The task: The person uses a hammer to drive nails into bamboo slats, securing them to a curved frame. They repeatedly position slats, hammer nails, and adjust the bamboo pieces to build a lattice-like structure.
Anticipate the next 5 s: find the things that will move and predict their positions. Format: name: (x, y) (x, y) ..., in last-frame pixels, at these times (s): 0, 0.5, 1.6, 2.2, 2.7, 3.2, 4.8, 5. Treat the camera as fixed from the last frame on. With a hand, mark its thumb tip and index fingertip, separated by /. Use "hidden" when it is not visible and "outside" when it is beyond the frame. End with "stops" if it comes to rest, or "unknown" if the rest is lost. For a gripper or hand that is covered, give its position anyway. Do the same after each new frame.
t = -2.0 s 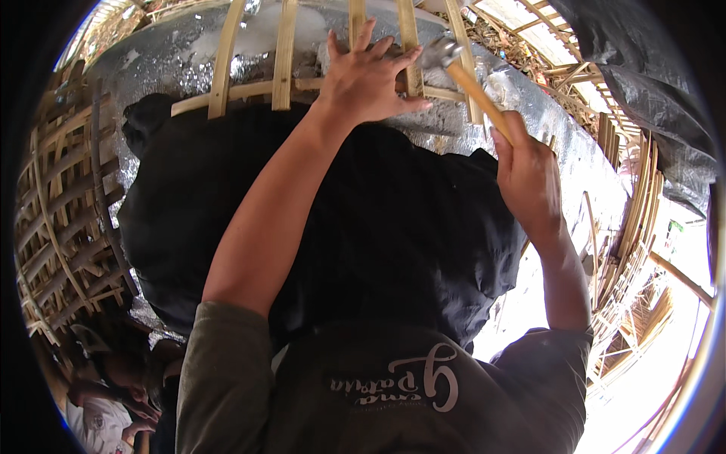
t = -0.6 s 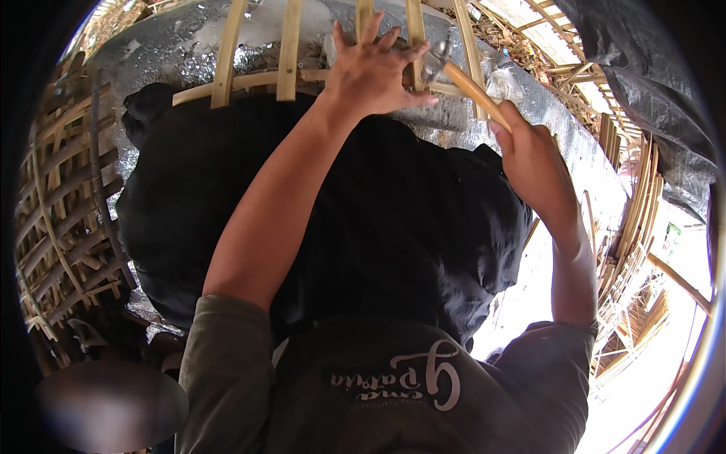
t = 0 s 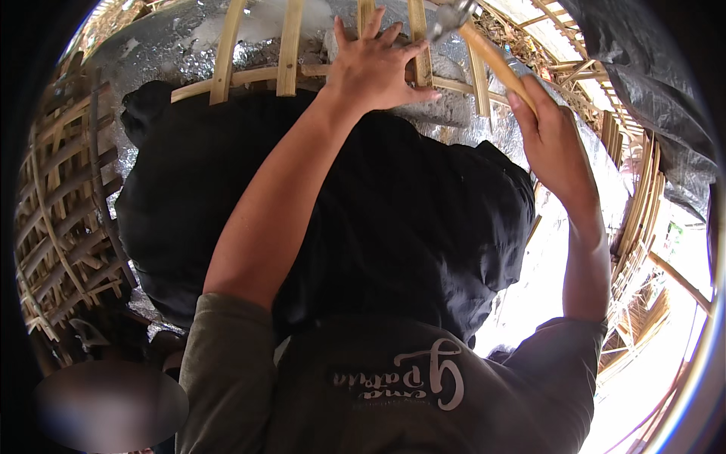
claw hammer with wooden handle: (492, 59) (495, 56) (498, 63) (474, 82) (470, 88) (481, 81) (520, 107) (523, 106)
left hand: (434, 97)/(424, 30) (432, 98)/(421, 33) (434, 101)/(424, 36) (432, 97)/(421, 31) (433, 96)/(421, 33) (430, 97)/(422, 40) (391, 41)/(400, 21) (385, 44)/(400, 26)
right hand: (508, 103)/(513, 104) (505, 107)/(511, 106) (510, 107)/(515, 103) (504, 112)/(512, 110) (494, 121)/(500, 119) (493, 128)/(501, 121) (537, 88)/(522, 94) (538, 89)/(523, 92)

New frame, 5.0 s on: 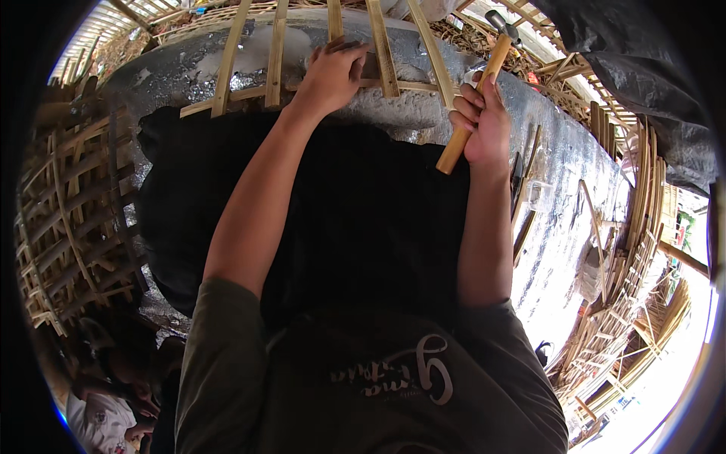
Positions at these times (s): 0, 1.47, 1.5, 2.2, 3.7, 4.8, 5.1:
claw hammer with wooden handle: (481, 93) (497, 104) (497, 103) (473, 91) (515, 97) (490, 144) (487, 145)
bamboo slat lattice frame: (335, 25) (334, 5) (333, 6) (331, 7) (328, 14) (339, 14) (338, 16)
left hand: (359, 60)/(370, 43) (335, 45)/(306, 34) (335, 44)/(306, 34) (321, 36)/(308, 35) (350, 28)/(343, 32) (341, 24)/(335, 28) (339, 23)/(333, 26)
right hand: (493, 74)/(478, 80) (472, 82)/(490, 98) (469, 83)/(488, 97) (434, 96)/(470, 89) (510, 85)/(506, 97) (488, 149)/(484, 147) (487, 150)/(485, 145)

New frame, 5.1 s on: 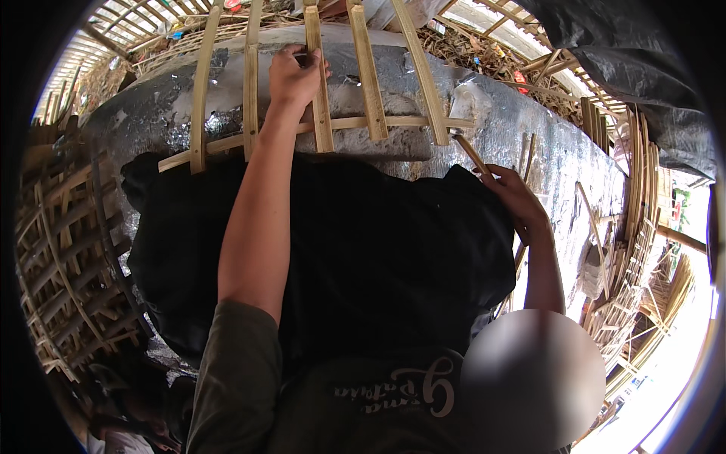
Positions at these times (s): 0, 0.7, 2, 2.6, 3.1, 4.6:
claw hammer with wooden handle: (482, 169) (486, 170) (488, 177) (487, 177) (490, 179) (494, 181)
bamboo slat lattice frame: (314, 50) (318, 46) (327, 48) (325, 49) (330, 48) (323, 37)
left hand: (318, 51)/(312, 53) (319, 45)/(315, 47) (327, 42)/(327, 42) (326, 41)/(325, 42) (331, 41)/(330, 40) (319, 25)/(316, 28)
right hand: (483, 176)/(480, 168) (487, 180)/(481, 178) (483, 180)/(481, 173) (483, 179)/(479, 173) (487, 181)/(479, 181) (498, 188)/(491, 180)

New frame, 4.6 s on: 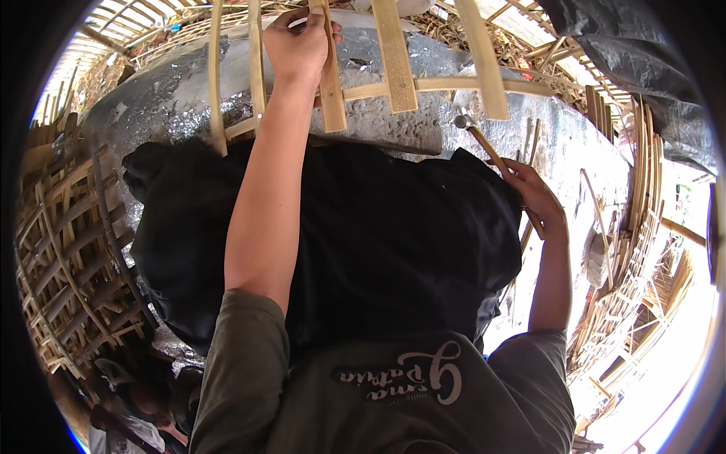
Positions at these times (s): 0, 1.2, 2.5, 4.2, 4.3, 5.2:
claw hammer with wooden handle: (498, 163) (559, 145) (525, 152) (446, 86) (441, 85) (444, 75)
bamboo slat lattice frame: (321, 23) outside outside (317, 18) (312, 18) (310, 19)
left hand: (317, 11)/(313, 14) outside (322, 23)/(297, 22) (323, 52)/(302, 50) (324, 51)/(303, 50) (324, 46)/(304, 46)
right hand: (502, 170)/(495, 162) (539, 139)/(543, 142) (504, 165)/(515, 162) (439, 90)/(453, 95) (439, 91)/(453, 95) (440, 82)/(454, 91)

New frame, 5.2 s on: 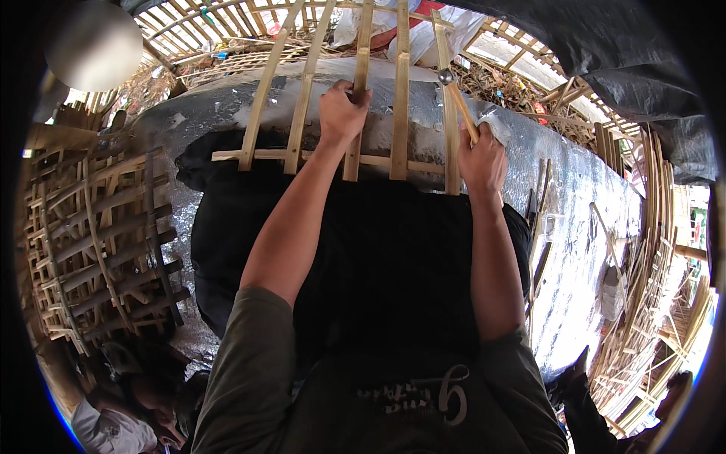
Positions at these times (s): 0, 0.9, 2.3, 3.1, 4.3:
claw hammer with wooden handle: (468, 124) (458, 146) (446, 156) (435, 162) (440, 145)
left hand: (372, 93)/(355, 91) (368, 77)/(351, 74) (369, 78)/(354, 76) (364, 83)/(347, 83) (364, 83)/(348, 84)
right hand: (465, 129)/(476, 137) (463, 160)/(473, 164) (454, 174)/(463, 166) (446, 176)/(454, 170) (450, 169)/(458, 168)

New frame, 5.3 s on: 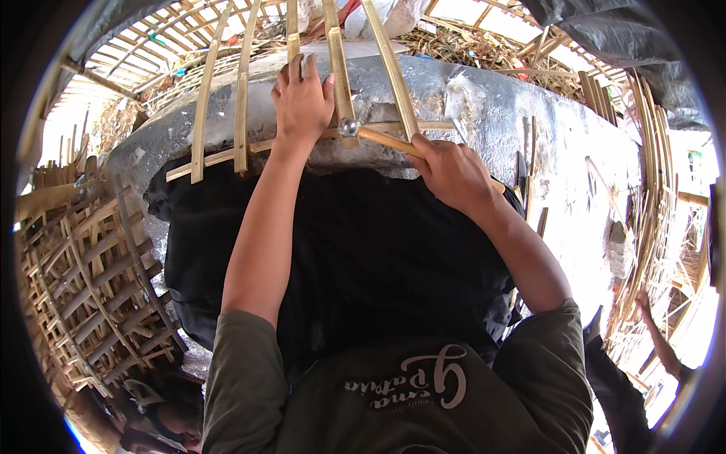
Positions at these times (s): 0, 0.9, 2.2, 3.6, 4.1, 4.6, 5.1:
claw hammer with wooden handle: (402, 145) (439, 93) (428, 101) (517, 126) (478, 159) (457, 154) (454, 151)
left hand: (332, 78)/(310, 56) (362, 106)/(348, 64) (401, 152)/(392, 87) (407, 148)/(389, 88) (408, 149)/(392, 88) unknown
right hand: (414, 156)/(423, 150) (415, 130)/(452, 113) (407, 136)/(448, 101) (514, 132)/(516, 144) (488, 177)/(488, 175) (495, 201)/(491, 182) (557, 205)/(561, 203)

